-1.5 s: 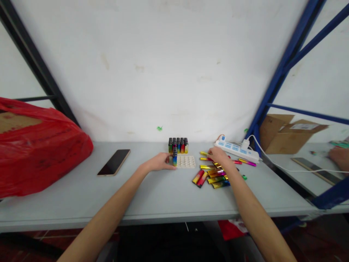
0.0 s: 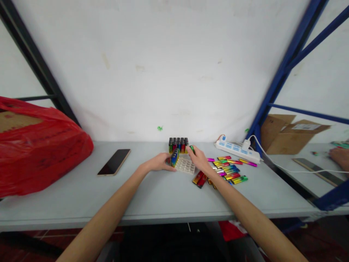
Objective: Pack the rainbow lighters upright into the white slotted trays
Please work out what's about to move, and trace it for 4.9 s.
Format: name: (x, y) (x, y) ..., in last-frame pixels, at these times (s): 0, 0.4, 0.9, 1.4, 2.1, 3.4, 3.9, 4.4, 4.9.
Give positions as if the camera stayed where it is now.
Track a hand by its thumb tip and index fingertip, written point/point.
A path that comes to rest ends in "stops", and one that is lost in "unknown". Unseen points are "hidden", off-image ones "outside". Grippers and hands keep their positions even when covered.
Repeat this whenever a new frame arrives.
green and gold lighter: (192, 150) (185, 155) (183, 155) (182, 154) (181, 154) (181, 154) (181, 154) hidden hidden
purple and gold lighter: (209, 159) (209, 159) (209, 159) (204, 155) (198, 149) (193, 153) (185, 155) (181, 156) (181, 156)
red and gold lighter: (224, 158) (224, 158) (224, 158) (224, 158) (224, 158) (224, 158) (224, 158) (224, 158) (216, 158)
right hand: (188, 148)/(189, 154) (185, 151)/(187, 157) (183, 154)/(184, 156) (191, 153)/(189, 154) (198, 152)/(198, 150) (188, 150)/(192, 158) (182, 154)/(186, 159) (178, 158)/(183, 158) (210, 152)/(215, 150)

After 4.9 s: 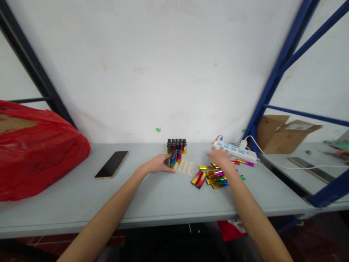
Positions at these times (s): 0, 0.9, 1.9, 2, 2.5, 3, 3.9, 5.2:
red and gold lighter: (214, 158) (200, 159) (193, 151) (192, 154) (188, 155) (179, 158) stops
green and gold lighter: (218, 162) (218, 162) (218, 162) (218, 162) (218, 162) (218, 162) (214, 163) (193, 152)
right hand: (208, 153)/(212, 151) (196, 154)/(201, 153) (187, 149)/(192, 157) (185, 151)/(192, 160) (184, 152)/(185, 157) (178, 159)/(181, 162) (210, 160)/(213, 155) (188, 150)/(192, 159)

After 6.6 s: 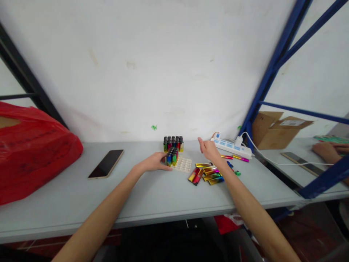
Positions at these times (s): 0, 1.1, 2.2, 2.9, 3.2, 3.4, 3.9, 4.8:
purple and gold lighter: (241, 158) (233, 157) (188, 147) (187, 151) (181, 158) (179, 158) (175, 160) (174, 160)
red and gold lighter: (227, 156) (227, 156) (227, 156) (227, 156) (227, 156) (227, 156) (227, 156) (195, 148)
right hand: (198, 139)/(201, 153) (228, 158)/(225, 158) (184, 144)/(184, 151) (182, 149)/(183, 155) (176, 156)/(180, 159) (174, 160)/(176, 160) (171, 164)/(177, 162) (193, 148)/(194, 148)

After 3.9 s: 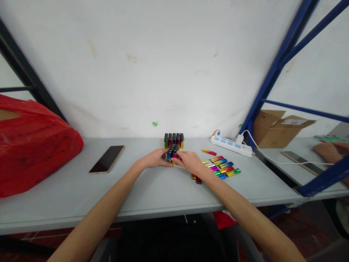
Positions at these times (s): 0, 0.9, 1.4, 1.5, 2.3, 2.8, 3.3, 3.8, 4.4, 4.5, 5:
red and gold lighter: (209, 151) (196, 145) (190, 150) (188, 151) (185, 152) (182, 151) stops
silver and gold lighter: hidden hidden hidden hidden hidden hidden hidden (200, 155) (196, 146) (196, 147) (193, 145)
right hand: (172, 161)/(177, 159) (193, 145)/(195, 146) unknown

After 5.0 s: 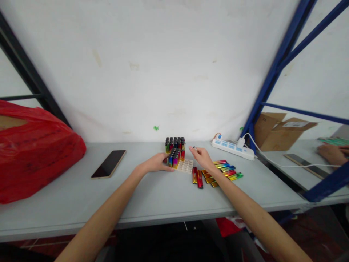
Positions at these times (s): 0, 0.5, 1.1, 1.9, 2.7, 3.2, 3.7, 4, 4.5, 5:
silver and gold lighter: (194, 149) (190, 150) (183, 156) (182, 157) (182, 156) (183, 157) (182, 156) (183, 156) (182, 157) hidden
red and gold lighter: (200, 179) (200, 179) (200, 179) (200, 179) (200, 154) (196, 149) (196, 150) (196, 151) (188, 158) (182, 157)
right hand: (190, 148)/(195, 157) (188, 149)/(190, 156) (182, 156)/(185, 158) (189, 161)/(190, 159) (197, 158)/(197, 152) (192, 145)/(193, 142) (190, 148)/(194, 156) (191, 148)/(195, 156) (185, 154)/(187, 159) (180, 160)/(184, 159)

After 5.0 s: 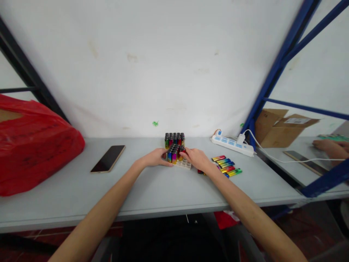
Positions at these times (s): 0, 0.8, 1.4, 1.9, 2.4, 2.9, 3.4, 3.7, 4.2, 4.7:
red and gold lighter: (200, 172) (195, 160) (196, 144) (194, 145) (195, 147) (192, 148) (184, 155) (180, 156) stops
bunch of rainbow lighters: (224, 167) (224, 167) (224, 167) (224, 167) (224, 167) (224, 167) (224, 167) (224, 167) (224, 167) (215, 168)
right hand: (180, 155)/(184, 155) (194, 168)/(193, 157) (195, 143)/(200, 142) (192, 144)/(192, 138) (190, 145)/(193, 153) (187, 147)/(190, 153) (181, 154)/(187, 160) (178, 157)/(183, 160) (179, 159)/(186, 162) (216, 171)/(213, 158)

